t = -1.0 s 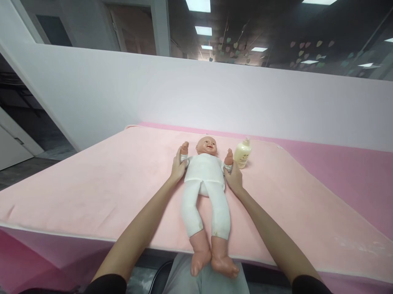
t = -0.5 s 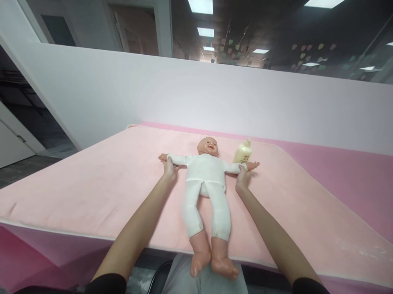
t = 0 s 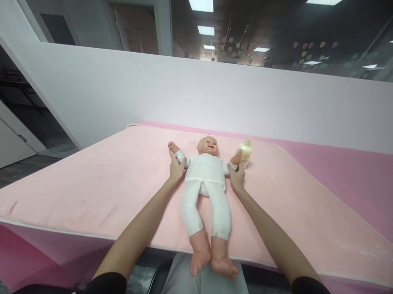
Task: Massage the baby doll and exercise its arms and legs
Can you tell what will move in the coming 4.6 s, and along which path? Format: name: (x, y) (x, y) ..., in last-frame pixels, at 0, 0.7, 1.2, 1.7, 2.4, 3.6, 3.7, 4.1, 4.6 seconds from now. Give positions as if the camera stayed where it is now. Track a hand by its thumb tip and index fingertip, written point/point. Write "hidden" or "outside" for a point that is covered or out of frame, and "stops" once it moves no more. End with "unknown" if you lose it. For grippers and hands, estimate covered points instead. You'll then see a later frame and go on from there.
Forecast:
right hand: (230, 165)/(232, 161) (226, 172)/(224, 162) (242, 161)/(252, 159) (252, 166)/(254, 161) (252, 165)/(256, 161) (235, 162)/(241, 161) (234, 162)/(241, 161) (239, 163)/(250, 161) (242, 163)/(255, 162)

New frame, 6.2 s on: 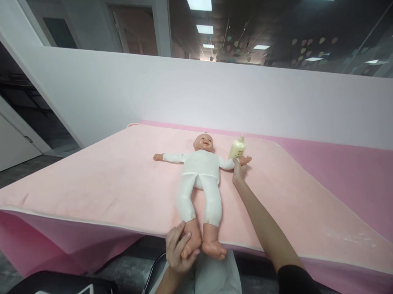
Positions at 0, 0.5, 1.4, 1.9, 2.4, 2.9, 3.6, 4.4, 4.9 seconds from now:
left hand: (193, 246)/(189, 232) (193, 246)/(189, 232) (193, 246)/(189, 232) (193, 246)/(189, 232) (193, 246)/(189, 232) (193, 247)/(189, 232) (195, 247)/(191, 235) (170, 198)/(163, 181) (178, 145)/(179, 141)
right hand: (234, 158)/(244, 156) (235, 158)/(245, 156) (235, 158)/(247, 156) (235, 158)/(248, 155) (234, 160)/(247, 155) (233, 159)/(243, 153) (230, 161)/(237, 155) (231, 159)/(241, 159) (226, 157)/(236, 153)

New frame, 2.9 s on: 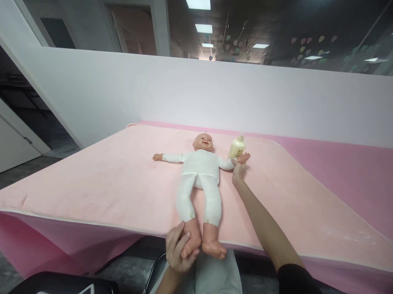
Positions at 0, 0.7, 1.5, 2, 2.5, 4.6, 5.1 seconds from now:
left hand: (193, 246)/(189, 232) (195, 247)/(191, 235) (170, 198)/(163, 181) (177, 145)/(179, 141) (184, 232)/(187, 225) (187, 154)/(185, 148) (186, 161)/(184, 158)
right hand: (233, 159)/(242, 152) (230, 160)/(236, 155) (231, 158)/(240, 158) (226, 157)/(236, 153) (221, 159)/(229, 149) (217, 157)/(216, 154) (221, 166)/(221, 166)

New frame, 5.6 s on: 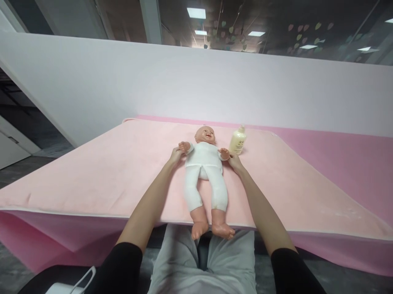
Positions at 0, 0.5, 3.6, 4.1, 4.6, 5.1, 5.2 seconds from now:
right hand: (222, 154)/(219, 152) (222, 153)/(221, 152) (223, 151)/(223, 148) (219, 147)/(219, 147) (219, 145)/(220, 148) (220, 146)/(220, 146) (220, 148)/(220, 145)

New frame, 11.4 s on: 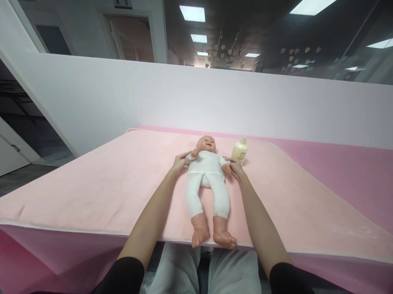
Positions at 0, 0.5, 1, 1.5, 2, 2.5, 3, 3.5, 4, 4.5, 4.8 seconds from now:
right hand: (226, 163)/(225, 160) (223, 158)/(221, 156) (221, 156)/(220, 159) (225, 163)/(227, 162) (222, 159)/(221, 156) (220, 156)/(220, 159) (226, 164)/(227, 163) (222, 157)/(220, 157) (222, 157)/(220, 157) (226, 161)/(224, 159) (222, 158)/(220, 157)

